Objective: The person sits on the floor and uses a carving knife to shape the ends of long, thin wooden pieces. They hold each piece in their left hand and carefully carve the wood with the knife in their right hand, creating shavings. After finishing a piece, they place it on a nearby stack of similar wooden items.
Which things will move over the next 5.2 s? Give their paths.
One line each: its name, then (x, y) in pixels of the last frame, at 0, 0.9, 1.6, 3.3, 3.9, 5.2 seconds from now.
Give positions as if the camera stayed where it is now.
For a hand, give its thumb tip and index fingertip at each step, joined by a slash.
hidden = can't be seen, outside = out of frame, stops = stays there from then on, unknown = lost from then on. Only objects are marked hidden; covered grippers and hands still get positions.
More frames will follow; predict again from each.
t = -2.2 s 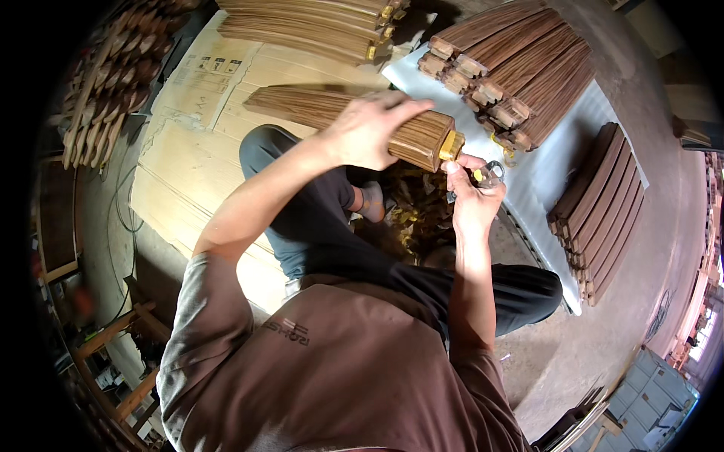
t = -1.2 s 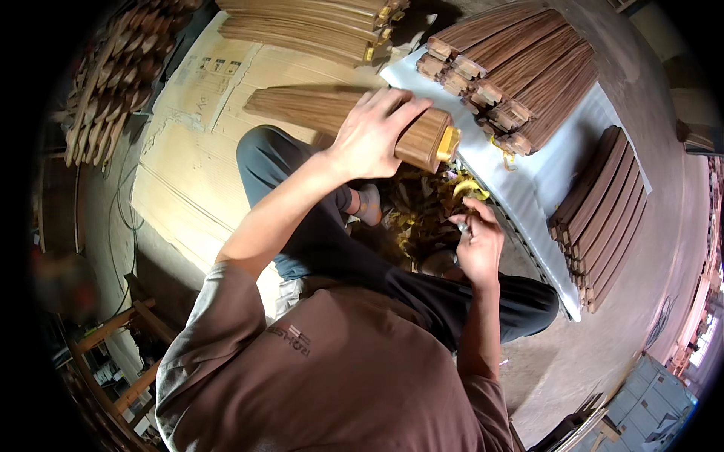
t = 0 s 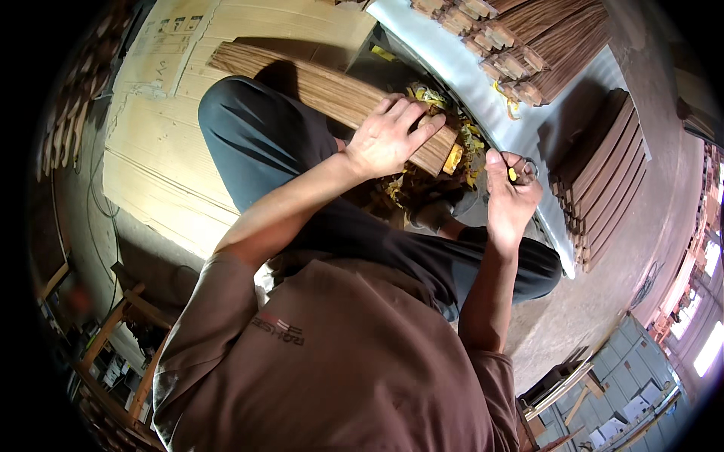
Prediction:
curved wooden slat: (334, 96) (339, 89) (337, 73) (399, 60) (555, 1) (451, 135)
metal carving knife: (518, 174) (476, 177) (487, 183) (434, 158) (469, 198) (526, 168)
left hand: (408, 143)/(443, 117) (402, 137)/(443, 103) (403, 120)/(448, 86) unknown
right hand: (492, 152)/(491, 161) (455, 168)/(460, 168) (483, 178)/(493, 172) (412, 177)/(436, 137) (452, 181)/(485, 172) (544, 131)/(519, 158)

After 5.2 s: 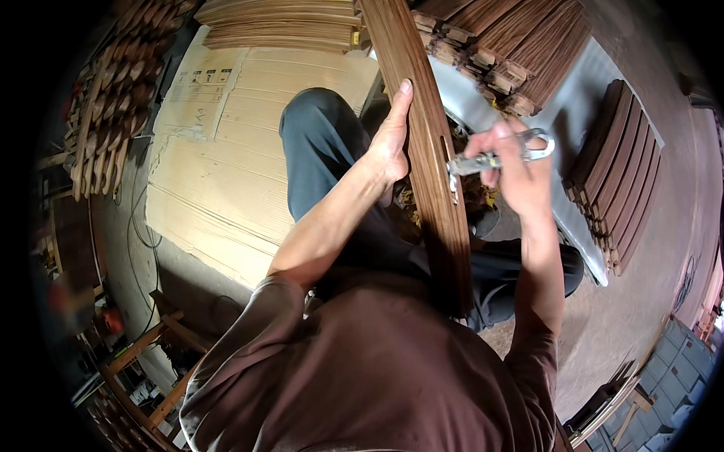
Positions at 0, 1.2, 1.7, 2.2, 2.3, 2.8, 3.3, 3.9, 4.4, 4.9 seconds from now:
curved wooden slat: (428, 141) (356, 117) (394, 53) (644, 177) (642, 198) (637, 237) (650, 207) stops
metal carving knife: (498, 156) (495, 181) (482, 128) (630, 243) (621, 256) (618, 268) (636, 242) (598, 206) (518, 149) (509, 144)
left hand: (404, 78)/(437, 102) (346, 37)/(345, 53) outside (453, 76)/(447, 75) (435, 112)/(430, 110) (444, 155)/(442, 148) (450, 158)/(448, 154) (416, 72)/(410, 68) (348, 31)/(345, 33) (342, 45)/(345, 52)
right hand: (502, 120)/(491, 150) (470, 189)/(476, 161) (450, 175)/(482, 142) (620, 229)/(625, 226) (615, 243)/(615, 246) (613, 259)/(612, 275) (630, 238)/(636, 249) (620, 191)/(618, 199) (509, 149)/(513, 148) (503, 142)/(508, 139)

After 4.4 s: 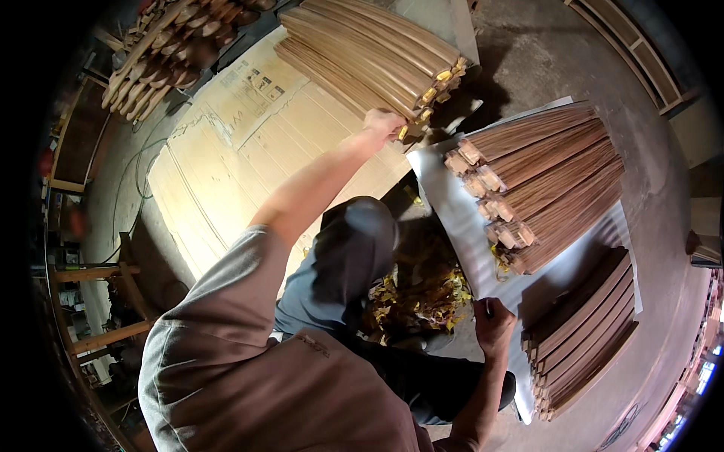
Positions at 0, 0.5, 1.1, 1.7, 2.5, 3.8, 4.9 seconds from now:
curved wooden slat: (336, 90) (331, 94) (331, 124) (337, 199) (324, 209) (316, 200) (319, 194)
metal carving knife: (489, 308) (485, 298) (456, 282) (409, 298) (427, 319) (379, 313) (439, 285)
left hand: (401, 121)/(397, 121) (391, 127)/(390, 134) (355, 145)/(380, 149) (365, 251)/(390, 240) (360, 248)/(382, 241) (338, 235)/(367, 226) (326, 227)/(365, 200)
right hand: (481, 306)/(486, 306) (481, 294)/(487, 292) (450, 276)/(449, 274) (398, 272)/(401, 269) (429, 296)/(424, 289) (379, 296)/(375, 285) (424, 281)/(426, 273)

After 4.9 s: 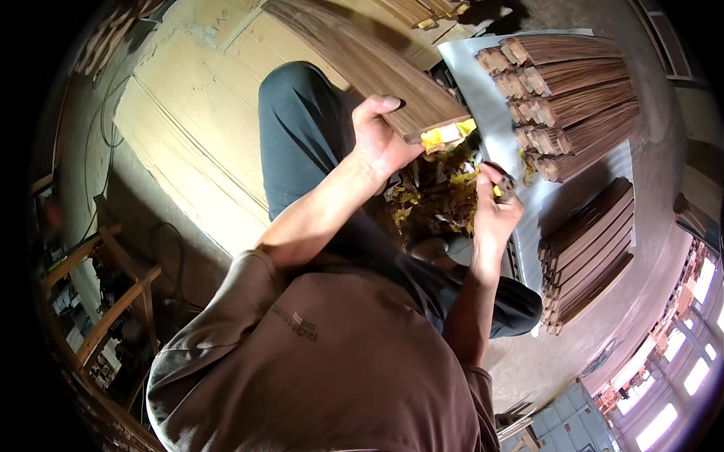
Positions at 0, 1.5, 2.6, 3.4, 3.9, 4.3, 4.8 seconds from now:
metal carving knife: (498, 181) (475, 176) (501, 200) (492, 215) (505, 209) (498, 214) (492, 198)
left hand: (390, 103)/(430, 76) (416, 99)/(441, 89) (415, 107)/(439, 98) stops
right hand: (482, 175)/(482, 167) (470, 175)/(473, 187) (493, 191)/(499, 185) (493, 199)/(497, 188) (505, 186)/(503, 180) (505, 195)/(502, 179) (487, 191)/(490, 181)

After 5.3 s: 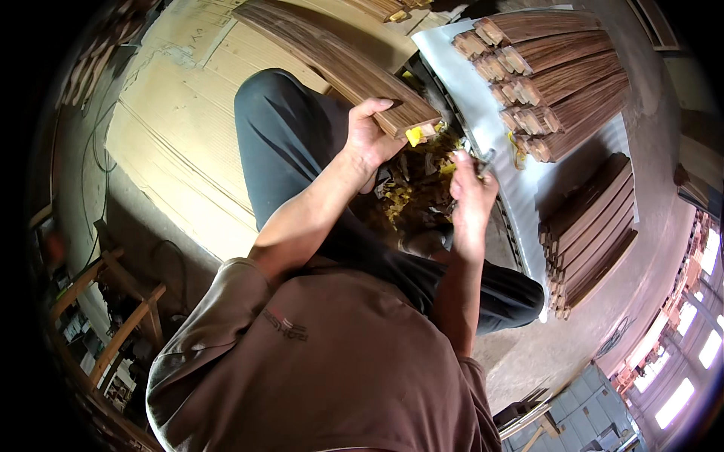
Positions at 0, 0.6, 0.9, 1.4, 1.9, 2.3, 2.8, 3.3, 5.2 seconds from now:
curved wooden slat: (339, 63) (340, 62) (337, 64) (336, 60) (379, 89) (395, 83) (412, 125) (433, 118) (438, 136)
metal carving knife: (480, 167) (438, 139) (427, 180) (442, 151) (496, 213) (506, 186) (512, 180) (503, 161) (472, 172)
left hand: (388, 102)/(417, 91) (396, 99)/(412, 90) (399, 87)/(414, 91) (420, 103)/(424, 118) (355, 47)/(372, 59) (384, 32)/(400, 49) (423, 77)/(423, 84) (443, 74)/(432, 88) (453, 100)/(444, 100)
right hand: (462, 152)/(461, 160) (418, 133)/(419, 134) (419, 176)/(423, 174) (422, 157)/(454, 126) (475, 200)/(488, 199) (503, 179)/(502, 177) (509, 163)/(511, 165) (508, 150)/(503, 137) (461, 151)/(467, 147)

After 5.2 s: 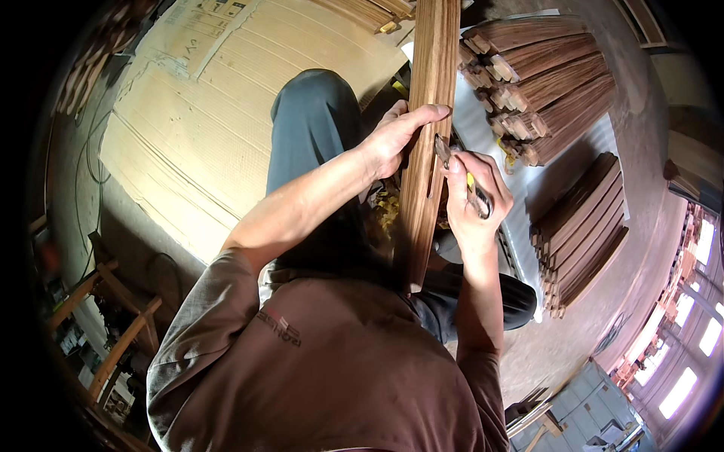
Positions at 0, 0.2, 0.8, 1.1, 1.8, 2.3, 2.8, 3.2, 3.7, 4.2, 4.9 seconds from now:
curved wooden slat: (430, 145) (428, 148) (431, 151) (436, 120) (460, 49) (382, 66) (389, 84) (394, 80) (399, 81) (393, 86) (402, 67)
metal carving knife: (464, 179) (473, 171) (453, 202) (533, 214) (607, 189) (518, 153) (487, 184) (496, 178) (530, 174) (544, 142) (507, 211)
left hand: (444, 110)/(435, 110) (444, 117)/(436, 114) (446, 117)/(440, 114) (441, 106)/(439, 93) (379, 51)/(401, 2) (349, 72)/(354, 34) (434, 113)/(460, 89) (441, 104)/(471, 81) (424, 113)/(464, 79) (419, 124)/(462, 93) (428, 103)/(470, 62)
right hand: (453, 159)/(459, 155) (460, 155)/(461, 157) (447, 196)/(457, 186) (524, 203)/(548, 186) (585, 171)/(600, 146) (507, 128)/(506, 132) (496, 153)/(497, 154) (499, 151)/(504, 152) (523, 151)/(525, 144) (524, 130)/(525, 126) (505, 208)/(496, 202)

